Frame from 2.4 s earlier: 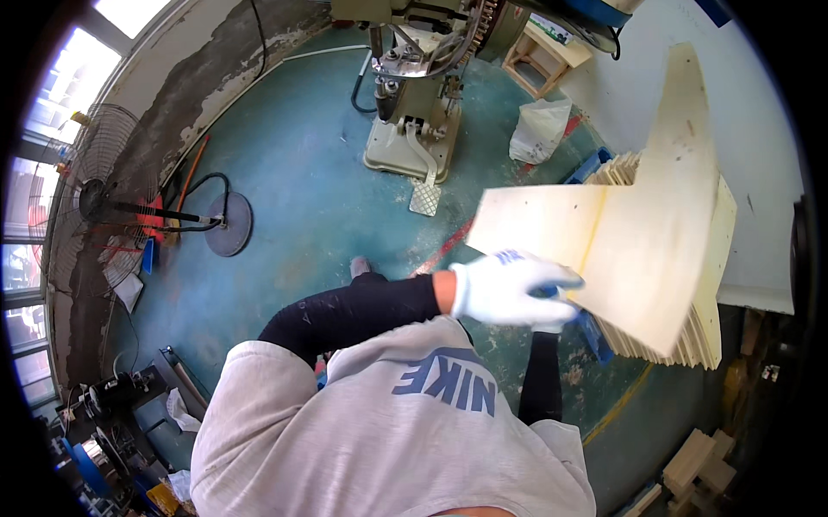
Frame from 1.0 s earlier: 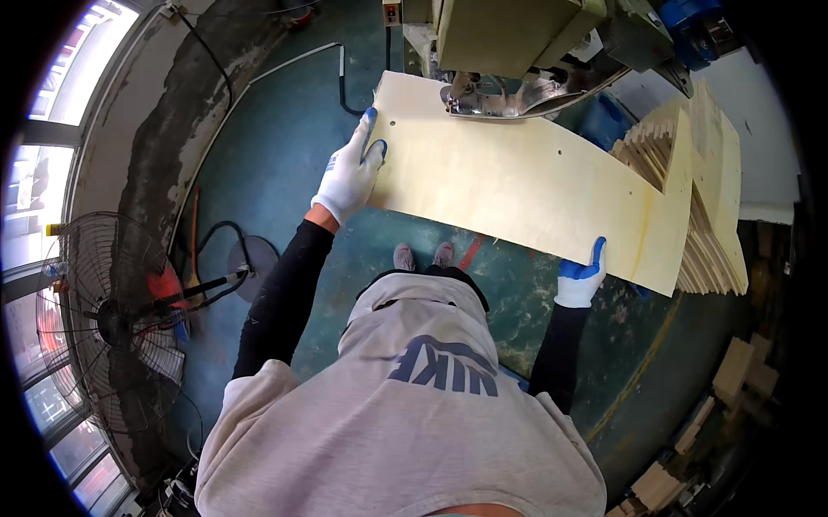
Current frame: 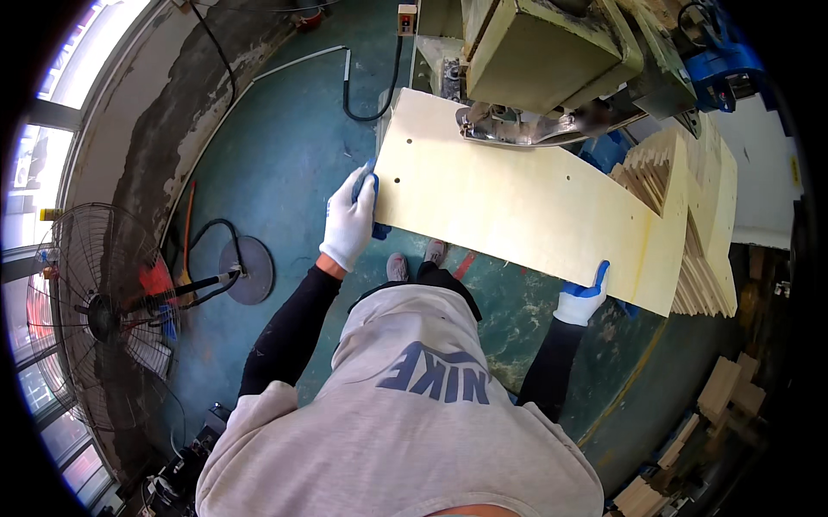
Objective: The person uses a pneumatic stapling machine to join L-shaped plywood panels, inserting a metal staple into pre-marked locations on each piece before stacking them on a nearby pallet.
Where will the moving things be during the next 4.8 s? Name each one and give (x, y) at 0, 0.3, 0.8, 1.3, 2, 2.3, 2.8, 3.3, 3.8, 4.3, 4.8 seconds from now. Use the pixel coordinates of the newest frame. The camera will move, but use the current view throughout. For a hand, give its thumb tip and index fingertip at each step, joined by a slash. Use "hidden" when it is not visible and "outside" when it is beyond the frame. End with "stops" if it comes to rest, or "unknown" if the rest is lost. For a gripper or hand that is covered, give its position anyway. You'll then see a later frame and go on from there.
L-shaped plywood panel with yellow stripe: (569, 213) (589, 227) (586, 227) (585, 231) (589, 223) (584, 227) (590, 230) (563, 240) (519, 220) (515, 200) (514, 197)
left hand: (373, 178)/(376, 164) (418, 175)/(415, 153) (421, 169)/(420, 152) (418, 168)/(420, 155) (438, 131)/(431, 143) (437, 137)/(428, 148) (436, 138)/(427, 141) (357, 184)/(360, 191) (267, 166)/(273, 160) (281, 129)/(282, 118) (287, 125)/(282, 113)
right hand: (609, 265)/(601, 248) (626, 281)/(619, 264) (617, 289)/(611, 271) (614, 290)/(610, 273) (614, 289)/(611, 272) (606, 296)/(603, 280) (608, 298)/(605, 282) (590, 299)/(584, 280) (525, 270)/(517, 252) (529, 238)/(519, 225) (527, 238)/(519, 224)

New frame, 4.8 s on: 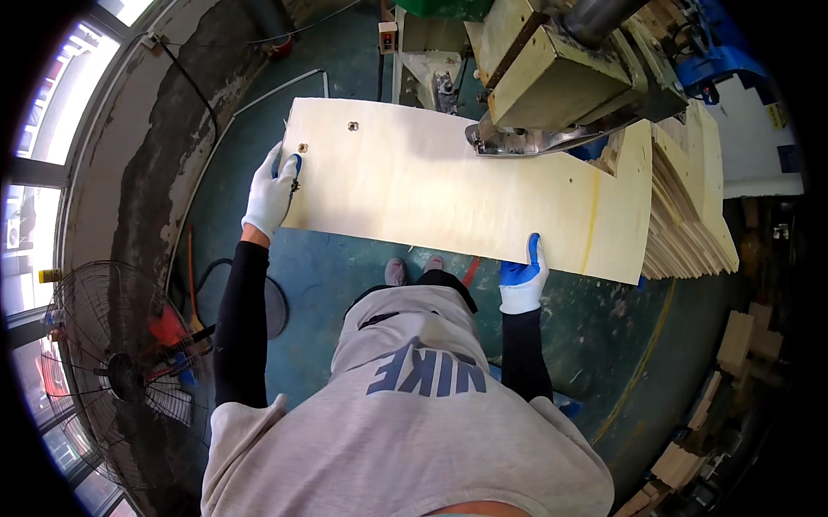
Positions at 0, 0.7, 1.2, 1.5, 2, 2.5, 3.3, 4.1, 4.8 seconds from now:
L-shaped plywood panel with yellow stripe: (524, 200) (523, 199) (528, 205) (531, 206) (521, 213) (458, 221) (446, 192) (444, 186) (356, 218)
left hand: (293, 159)/(284, 147) (296, 154)/(285, 143) (295, 151)/(290, 143) (285, 152)/(289, 139) (382, 233)/(380, 216) (277, 228)/(289, 220) (279, 191)/(289, 183) (292, 180)/(301, 169) (221, 223)/(233, 208)
right hand: (539, 236)/(529, 224) (534, 232)/(525, 221) (575, 254)/(564, 237) (629, 275)/(622, 258) (617, 281)/(609, 264) (585, 282)/(574, 263) (573, 253)/(565, 239) (597, 207)/(589, 204) (498, 206)/(488, 205)

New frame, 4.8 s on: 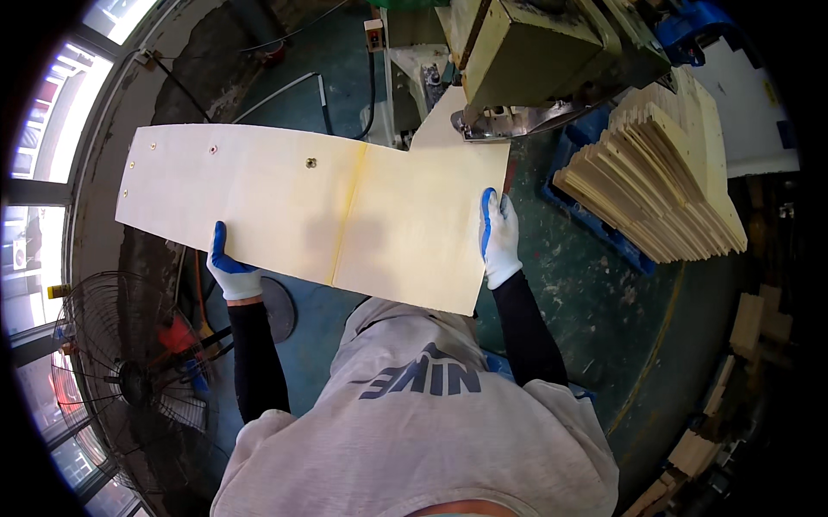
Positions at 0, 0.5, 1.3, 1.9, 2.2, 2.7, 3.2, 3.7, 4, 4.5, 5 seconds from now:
L-shaped plywood panel with yellow stripe: (349, 213) (334, 200) (329, 186) (288, 209) (246, 228) (248, 213) (249, 206) (245, 211) (243, 221) (230, 192) (374, 79)
left hand: (219, 225)/(229, 211) (221, 219)/(228, 206) (253, 203)/(262, 187) (255, 233)/(253, 217) (198, 260)/(202, 244) (204, 239)/(207, 226) (205, 234)/(208, 221) (209, 240)/(211, 224) (215, 252)/(223, 243) (262, 210)/(280, 215) (349, 81)/(362, 71)
right hand: (493, 194)/(484, 194) (479, 184)/(473, 182) (476, 189)/(465, 194) (450, 201)/(445, 191) (429, 172)/(420, 166) (424, 166)/(414, 161) (423, 173)/(414, 174) (430, 163)/(420, 163) (431, 177)/(421, 171) (422, 142)/(434, 132) (473, 182)/(508, 185)

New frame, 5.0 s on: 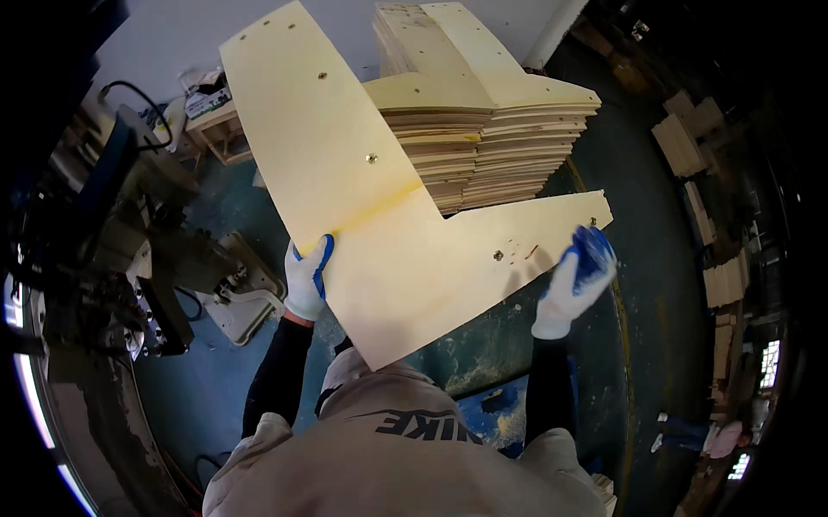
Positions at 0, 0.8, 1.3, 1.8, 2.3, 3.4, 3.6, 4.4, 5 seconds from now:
L-shaped plywood panel with yellow stripe: (369, 226) (543, 67) (522, 66) (526, 99) stops
L-shaped plywood panel with gray streak: hidden hidden hidden outside outside outside outside (402, 465) (365, 453)
left hand: (300, 239)/(298, 219) (463, 120)/(455, 117) (446, 217)/(439, 221) (471, 338)/(470, 342) (490, 475)/(494, 479) (511, 460)/(526, 479) (511, 434)/(510, 450) (482, 496)/(481, 501) outside
right hand: (537, 264)/(567, 251) (551, 89)/(560, 84) (523, 86)/(531, 76) (433, 160)/(423, 155) (378, 348)/(376, 346) (512, 513)/(506, 516) (488, 516)/outside (423, 486)/(418, 491) (387, 324)/(371, 342)

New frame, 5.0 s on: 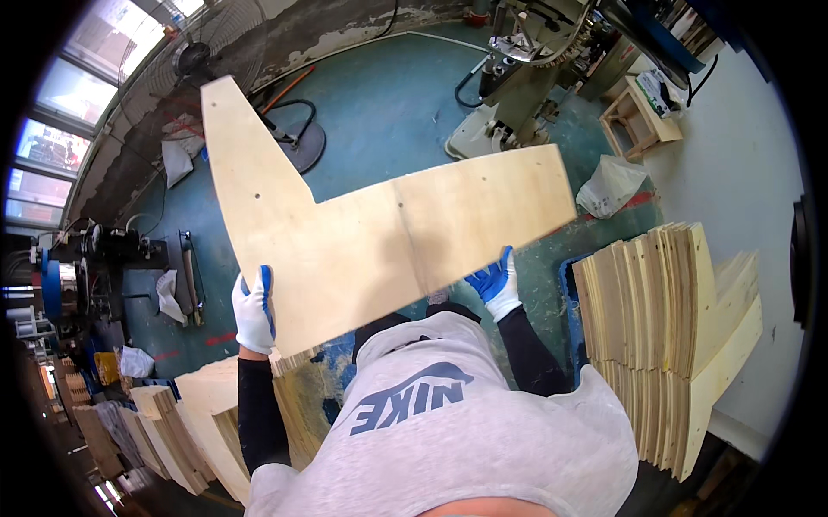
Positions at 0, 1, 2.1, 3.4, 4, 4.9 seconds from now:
L-shaped plywood panel with gray streak: (369, 252) (477, 276) (492, 284) (514, 203) (526, 188) (493, 199)
left hand: (266, 269)/(271, 261) (391, 161)/(396, 129) (402, 170)/(410, 137) (429, 103)/(429, 84) (449, 87)/(452, 68) (403, 82)/(403, 61)
right hand: (514, 248)/(491, 242) (545, 378)/(549, 355) (562, 381)/(564, 358) (590, 304)/(587, 286) (598, 285)/(594, 269) (580, 263)/(576, 247)

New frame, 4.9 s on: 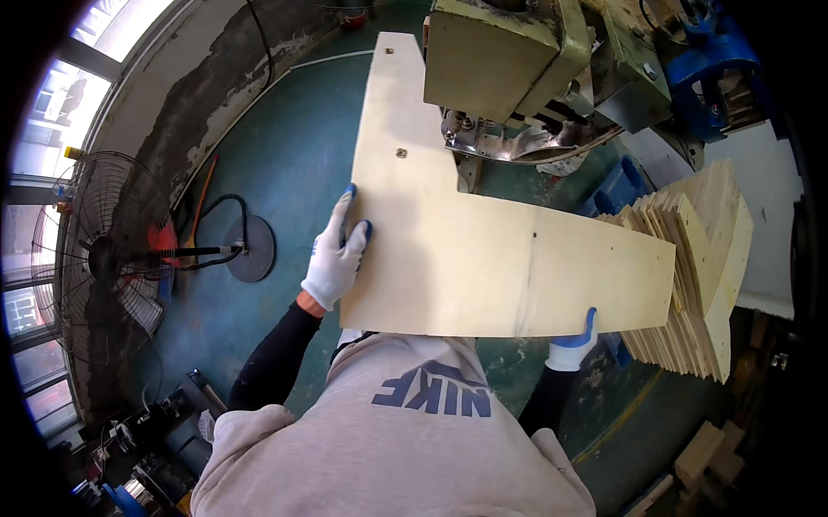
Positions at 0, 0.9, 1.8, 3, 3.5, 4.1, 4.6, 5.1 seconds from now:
L-shaped plywood panel with gray streak: (485, 258) (421, 185) (415, 174) (402, 171) (408, 169) (402, 169) (404, 173) (407, 174)
left hand: (362, 225)/(345, 189) (302, 139)/(293, 115) (297, 155)/(289, 122) (291, 157)/(280, 134) (293, 165)/(282, 143) stops
right hand: (592, 309)/(584, 290) (549, 242)/(543, 228) (531, 248)/(529, 233) (760, 145)/(749, 127) unknown

